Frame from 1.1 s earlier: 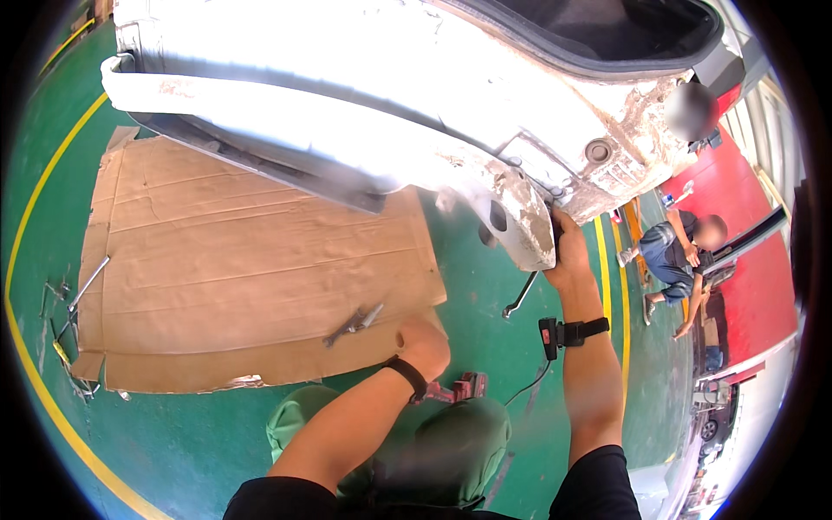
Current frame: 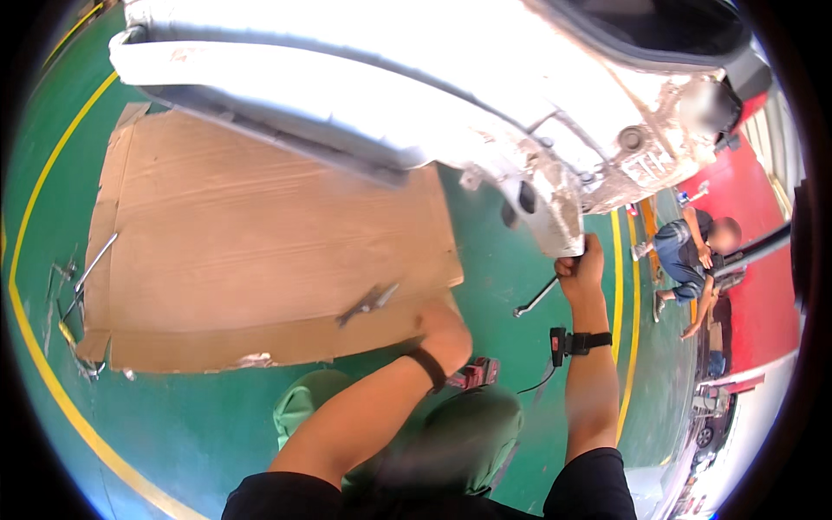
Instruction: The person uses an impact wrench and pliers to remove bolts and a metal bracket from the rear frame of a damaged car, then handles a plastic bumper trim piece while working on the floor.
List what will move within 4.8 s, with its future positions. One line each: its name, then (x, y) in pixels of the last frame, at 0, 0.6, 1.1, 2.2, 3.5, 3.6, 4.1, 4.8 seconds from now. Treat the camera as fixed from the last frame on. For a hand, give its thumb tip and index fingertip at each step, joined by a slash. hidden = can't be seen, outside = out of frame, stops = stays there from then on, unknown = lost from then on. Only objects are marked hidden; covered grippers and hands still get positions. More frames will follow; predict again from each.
large brown cardboard sheet: (266, 247) (266, 247) (266, 247) (266, 247) (289, 236) (293, 252) (284, 248) (301, 234)
dark-handled pliers: (368, 305) (368, 305) (368, 305) (427, 326) (479, 355) (479, 355) (479, 355) hidden
offset metal ring wrench: (539, 295) (429, 290) (421, 291) hidden (467, 341) (467, 341) (467, 341) hidden
left hand: (451, 339)/(442, 329) (429, 343)/(418, 309) (399, 328)/(391, 297) (398, 311)/(377, 306) (411, 318)/(406, 316) (411, 324)/(405, 323) (421, 333)/(413, 330) (460, 255)/(458, 248)
right hand: (579, 233)/(570, 235) (395, 311)/(378, 286) (386, 325)/(368, 306) (433, 329)/(427, 319) (478, 261)/(474, 263) (476, 286)/(471, 288) (472, 314)/(471, 322) (568, 192)/(581, 186)

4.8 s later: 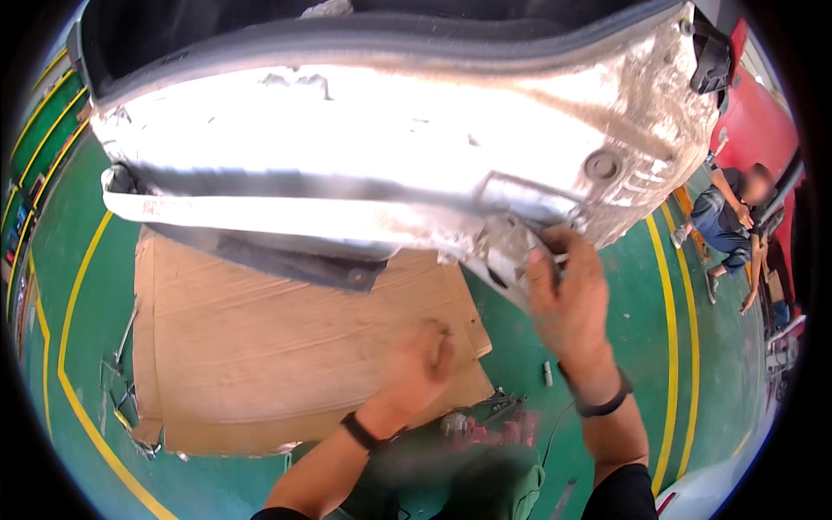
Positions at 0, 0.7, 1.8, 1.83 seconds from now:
white metal bumper beam: (338, 221) (315, 254) (330, 247) (330, 242)
left hand: (442, 341)/(440, 333) (278, 212)/(275, 223) (279, 205)/(274, 220) (278, 205)/(273, 219)
right hand: (536, 255)/(554, 239) (545, 265)/(550, 280) stops

